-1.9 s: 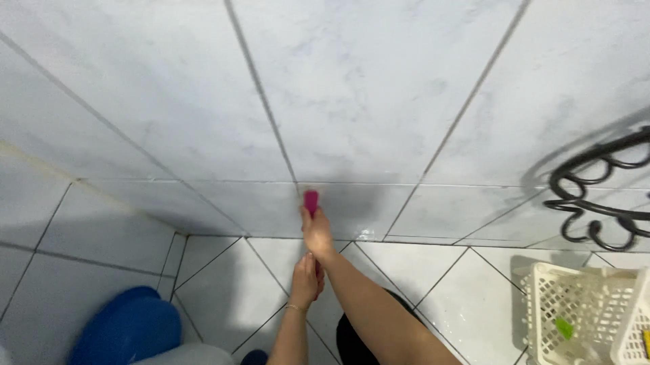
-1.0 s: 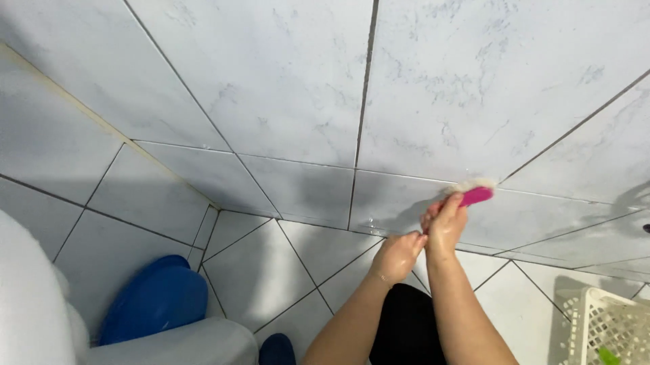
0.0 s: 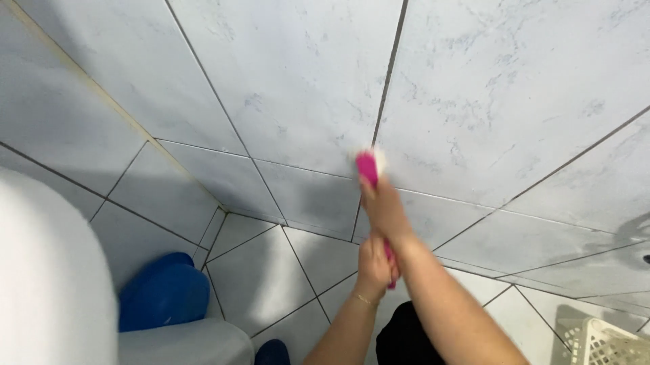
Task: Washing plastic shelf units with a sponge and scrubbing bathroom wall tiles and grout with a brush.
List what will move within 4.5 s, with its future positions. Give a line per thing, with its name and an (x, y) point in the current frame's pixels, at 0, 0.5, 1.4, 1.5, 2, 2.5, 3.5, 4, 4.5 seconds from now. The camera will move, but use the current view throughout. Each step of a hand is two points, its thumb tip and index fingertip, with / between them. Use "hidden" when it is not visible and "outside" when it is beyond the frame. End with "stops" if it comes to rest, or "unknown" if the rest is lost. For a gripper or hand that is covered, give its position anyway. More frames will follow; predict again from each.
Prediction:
pink long-handled scrub brush: (372, 182) (356, 222) (515, 107) (504, 134) (642, 114) (536, 196) (361, 219) (355, 228) (359, 241)
left hand: (378, 234)/(390, 263) (355, 256)/(375, 300) (474, 200)/(474, 220) (473, 214)/(468, 236) (590, 200)/(582, 256) (499, 253)/(490, 270) (367, 253)/(372, 254) (379, 261)/(396, 267) (377, 256)/(387, 261)
right hand: (362, 179)/(365, 192) (347, 215)/(348, 229) (489, 111)/(470, 135) (483, 141)/(464, 163) (607, 112)/(565, 142) (524, 188)/(501, 210) (354, 223)/(355, 230) (355, 232)/(358, 238) (356, 243)/(358, 253)

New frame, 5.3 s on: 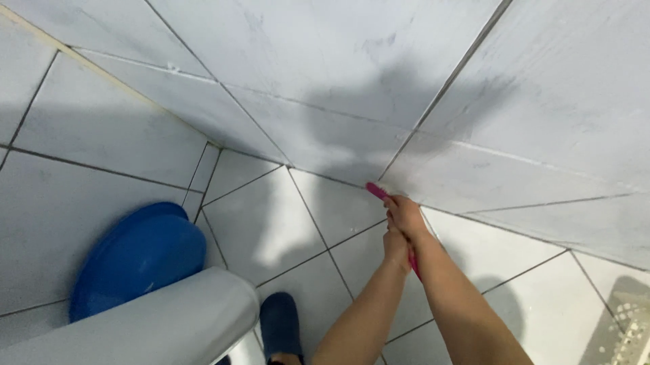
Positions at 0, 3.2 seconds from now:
pink long-handled scrub brush: (385, 198) (305, 202)
left hand: (389, 216)/(412, 229) (321, 208)/(317, 208)
right hand: (386, 200)/(386, 204) (414, 231)/(405, 213)

